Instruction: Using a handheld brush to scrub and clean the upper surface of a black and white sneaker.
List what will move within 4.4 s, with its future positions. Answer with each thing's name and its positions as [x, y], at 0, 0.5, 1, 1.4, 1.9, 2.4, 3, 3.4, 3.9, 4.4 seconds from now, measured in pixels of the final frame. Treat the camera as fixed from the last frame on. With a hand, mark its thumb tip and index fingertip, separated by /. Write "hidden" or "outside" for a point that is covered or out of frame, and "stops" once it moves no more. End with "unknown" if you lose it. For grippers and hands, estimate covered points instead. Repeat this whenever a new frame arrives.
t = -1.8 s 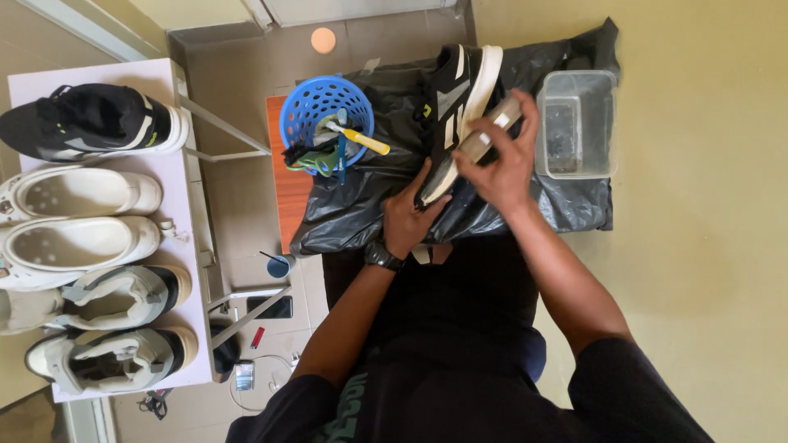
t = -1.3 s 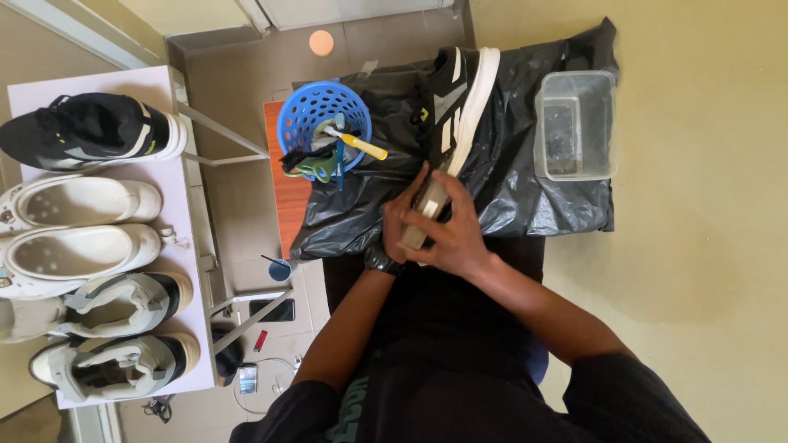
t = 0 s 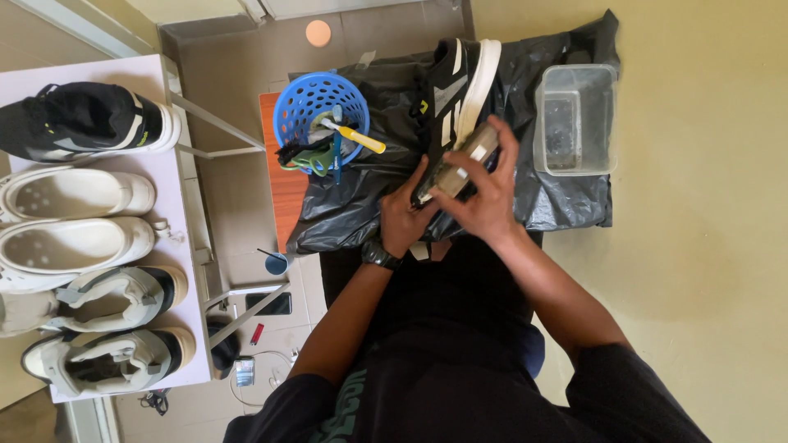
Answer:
wooden scrub brush: [468, 161] [470, 137] [452, 169] [492, 112] [431, 193] [491, 97] [453, 157] [478, 93] [425, 198] [479, 118]
left hand: [445, 191]/[427, 154] [445, 191]/[423, 150] [429, 200]/[424, 153] [446, 186]/[424, 150] [435, 192]/[421, 154] [446, 188]/[424, 152] [435, 194]/[422, 155] [446, 186]/[422, 149] [433, 187]/[422, 149] [447, 186]/[424, 149]
right hand: [427, 186]/[447, 153] [433, 165]/[452, 132] [420, 199]/[429, 167] [458, 136]/[475, 107] [403, 227]/[407, 193] [454, 122]/[476, 92] [422, 189]/[434, 151] [445, 121]/[459, 90] [395, 230]/[400, 200] [445, 144]/[460, 117]

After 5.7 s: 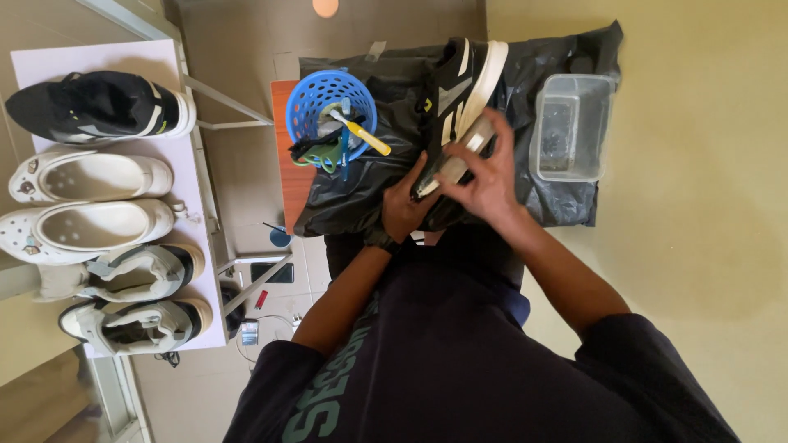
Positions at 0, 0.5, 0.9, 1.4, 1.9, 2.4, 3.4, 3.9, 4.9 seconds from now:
wooden scrub brush: [467, 149] [428, 195] [445, 180] [475, 138] [422, 202] [482, 134] [478, 135] [419, 199] [448, 165]
right hand: [431, 172]/[446, 148] [401, 219]/[411, 192] [416, 209]/[428, 177] [438, 162]/[456, 137] [389, 229]/[402, 200] [448, 152]/[463, 130] [442, 155]/[458, 134] [396, 227]/[404, 198] [416, 187]/[431, 161]

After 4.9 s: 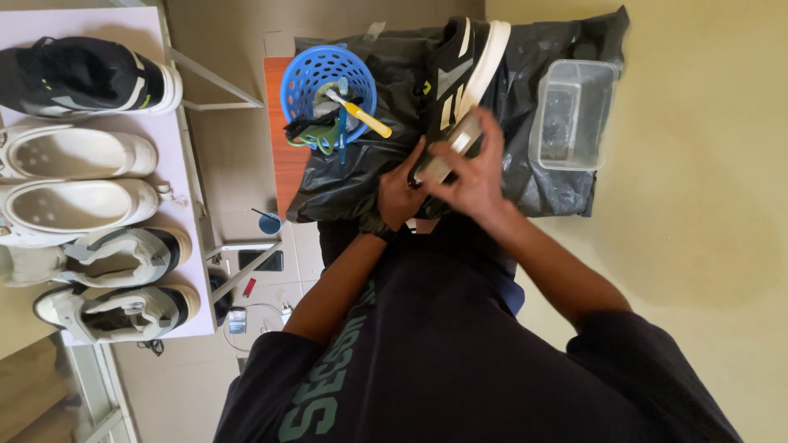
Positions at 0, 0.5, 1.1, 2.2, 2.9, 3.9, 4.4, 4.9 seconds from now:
wooden scrub brush: [452, 149] [415, 198] [500, 99] [575, 105] [572, 97] [535, 102] [540, 100] [548, 102]
clear plastic container: [574, 114] [574, 114] [574, 114] [574, 114] [574, 114] [559, 105] [565, 107] [572, 110]
right hand: [418, 171]/[434, 144] [390, 230]/[397, 195] [467, 115]/[481, 93] [575, 85]/[579, 89] [570, 111]/[581, 94] [525, 113]/[544, 103] [532, 111]/[550, 100] [544, 113]/[563, 86]

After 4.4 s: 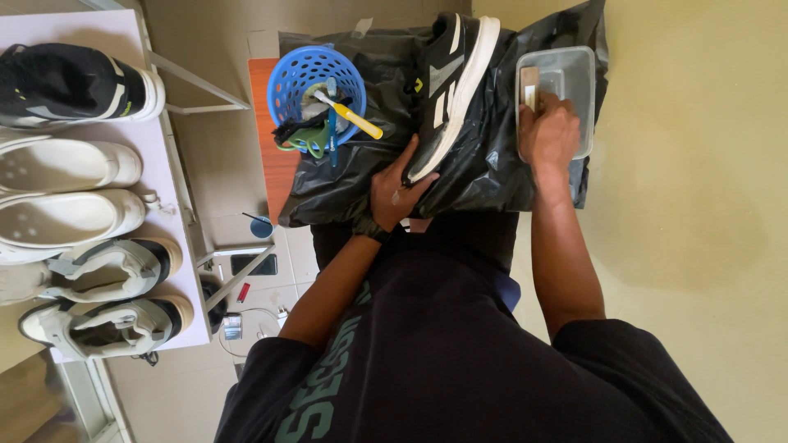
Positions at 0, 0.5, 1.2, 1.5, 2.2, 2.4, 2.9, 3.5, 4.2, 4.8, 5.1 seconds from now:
wooden scrub brush: [529, 97] [538, 99] [542, 98] [554, 95] [552, 100] stops
black and white sneaker: [451, 91] [453, 93] [448, 110] [438, 114] [432, 114] stops
left hand: [437, 173]/[415, 135] [435, 169]/[410, 129] [425, 187]/[411, 142] [420, 190]/[401, 152] [416, 188]/[391, 151] stops
right hand: [522, 108]/[539, 97] [535, 110]/[553, 82] [532, 114]/[554, 87] [541, 110]/[567, 83] [538, 113]/[554, 81] stops

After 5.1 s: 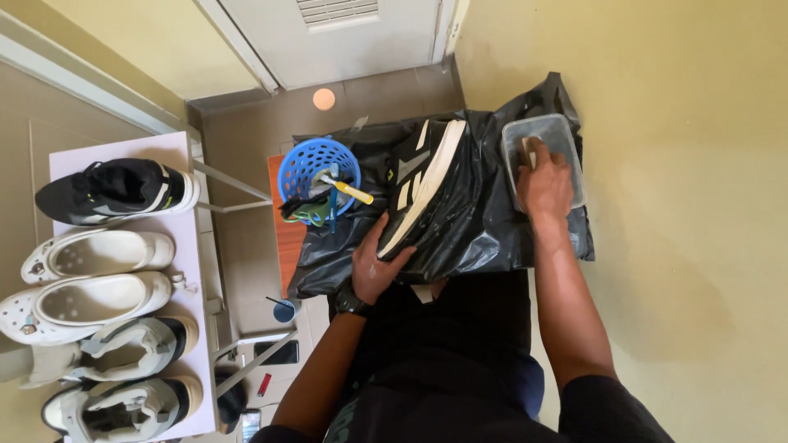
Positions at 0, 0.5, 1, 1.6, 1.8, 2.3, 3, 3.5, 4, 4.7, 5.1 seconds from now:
right hand: [523, 169]/[534, 142] [522, 169]/[535, 142] [513, 167]/[530, 142] [513, 164]/[519, 150] [512, 164]/[519, 151] [520, 160]/[532, 141] [518, 168]/[526, 146] [516, 171]/[525, 147] [517, 171]/[526, 145] [524, 166]/[539, 136] [522, 173]/[535, 144]

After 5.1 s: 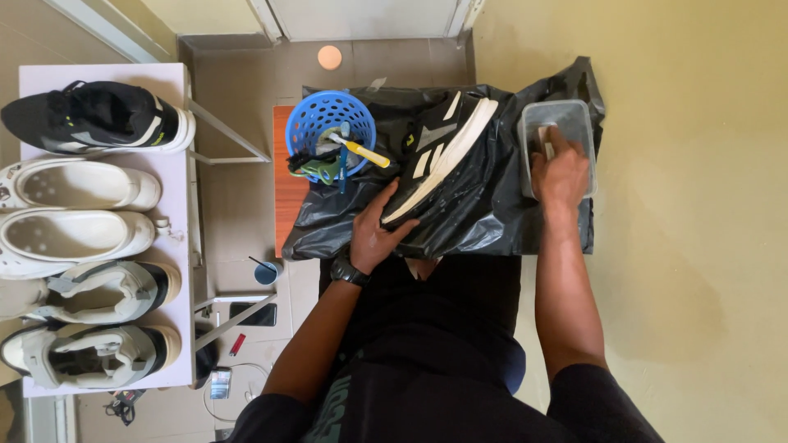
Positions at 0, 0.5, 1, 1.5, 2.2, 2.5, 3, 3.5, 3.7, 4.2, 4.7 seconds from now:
wooden scrub brush: [548, 149] [548, 148] [529, 109] [476, 108] [435, 168] [465, 118] [481, 100] [489, 90] [488, 89] [483, 101] [427, 173]
right hand: [537, 156]/[555, 128] [537, 157]/[554, 129] [529, 114]/[542, 83] [500, 116]/[467, 97] [443, 174]/[409, 179] [485, 127]/[453, 121] [489, 114]/[466, 89] [478, 92]/[472, 77] [478, 88]/[471, 77] [463, 121]/[465, 90] [402, 208]/[404, 170]

